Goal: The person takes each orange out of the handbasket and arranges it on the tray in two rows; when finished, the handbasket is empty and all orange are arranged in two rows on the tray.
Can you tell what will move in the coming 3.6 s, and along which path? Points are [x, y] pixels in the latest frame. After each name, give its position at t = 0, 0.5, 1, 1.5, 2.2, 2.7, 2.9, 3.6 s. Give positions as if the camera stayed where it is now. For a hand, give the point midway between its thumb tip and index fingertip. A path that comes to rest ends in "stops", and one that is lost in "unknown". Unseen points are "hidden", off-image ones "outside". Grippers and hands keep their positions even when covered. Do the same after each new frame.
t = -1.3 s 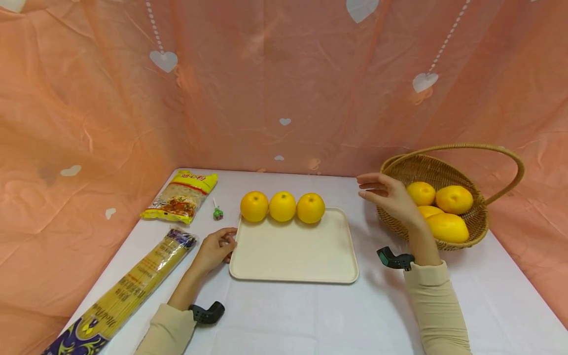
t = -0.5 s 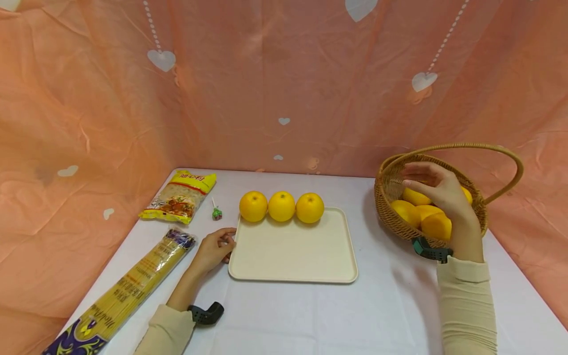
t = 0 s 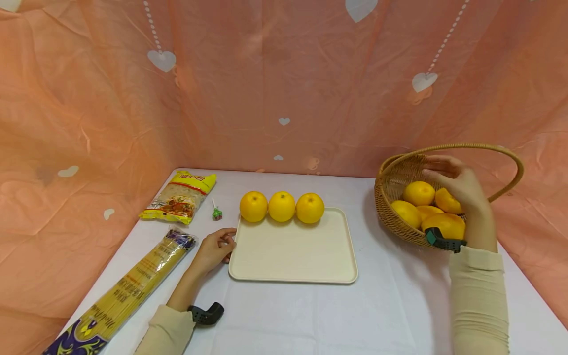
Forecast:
orange: [419, 194] [419, 194] [419, 194] [418, 194] [419, 193] [414, 186] [414, 180] [415, 172]
right hand: [421, 166] [427, 161] [418, 166] [411, 179] [409, 189] [409, 182] [410, 177] [414, 169]

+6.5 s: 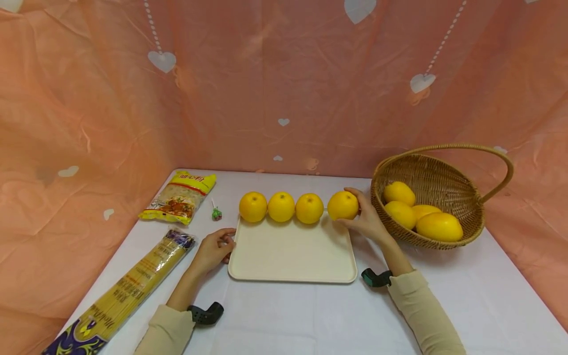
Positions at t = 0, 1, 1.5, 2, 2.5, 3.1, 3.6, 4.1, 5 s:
right hand: [338, 204] [334, 210] [334, 209] [334, 210] [334, 209] [340, 203] [350, 193] [376, 190] [408, 169]

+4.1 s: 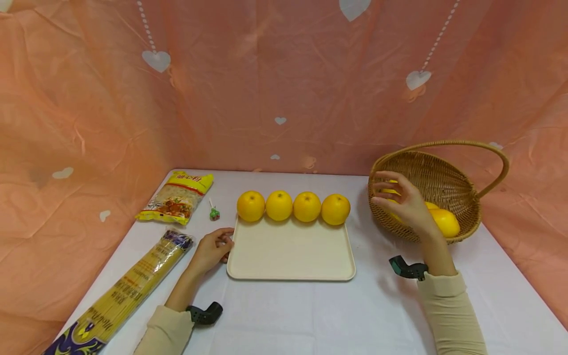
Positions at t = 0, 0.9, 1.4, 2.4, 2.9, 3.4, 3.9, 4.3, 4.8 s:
orange: [393, 190] [393, 190] [393, 190] [393, 190] [395, 191] [397, 189] [401, 181] [405, 176] [411, 177]
right hand: [373, 187] [405, 166] [401, 161] [394, 176] [388, 185] [391, 185] [398, 178] [401, 170] [406, 172]

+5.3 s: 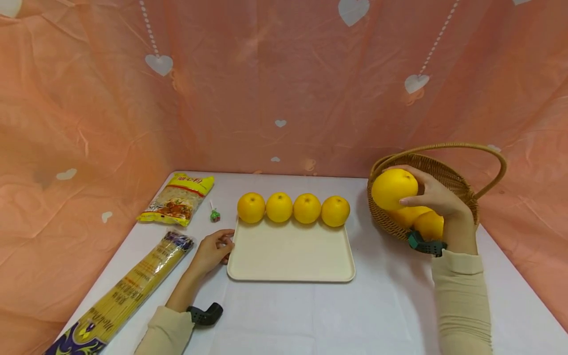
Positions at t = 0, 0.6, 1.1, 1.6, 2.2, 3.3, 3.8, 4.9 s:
orange: [394, 189] [323, 198] [280, 209] [257, 224] [251, 230] stops
right hand: [389, 185] [317, 195] [272, 209] [252, 225] [247, 229] [245, 230] [246, 228] [302, 194]

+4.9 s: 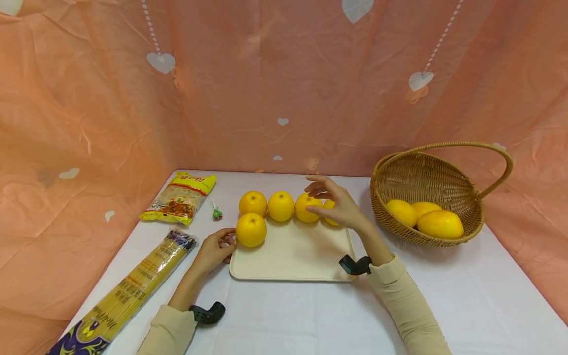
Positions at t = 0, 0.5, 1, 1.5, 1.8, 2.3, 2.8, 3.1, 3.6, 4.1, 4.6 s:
orange: [400, 213] [400, 213] [400, 213] [400, 213] [400, 213] [400, 213] [400, 213] [400, 213] [399, 212] [405, 196] [416, 179]
right hand: [304, 194] [364, 190] [399, 179] [408, 168] [408, 167] [403, 173] [391, 196] [390, 205] [392, 209] [399, 191] [411, 173]

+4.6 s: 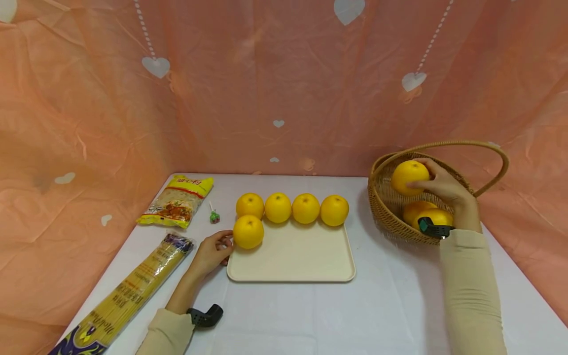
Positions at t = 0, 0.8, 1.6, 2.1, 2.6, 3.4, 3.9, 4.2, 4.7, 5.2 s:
orange: [410, 178] [394, 195] [318, 208] [292, 218] [283, 226] [280, 231] stops
right hand: [406, 173] [389, 193] [312, 208] [285, 218] [278, 226] [274, 231] [273, 232] [274, 232] [278, 223] [307, 201]

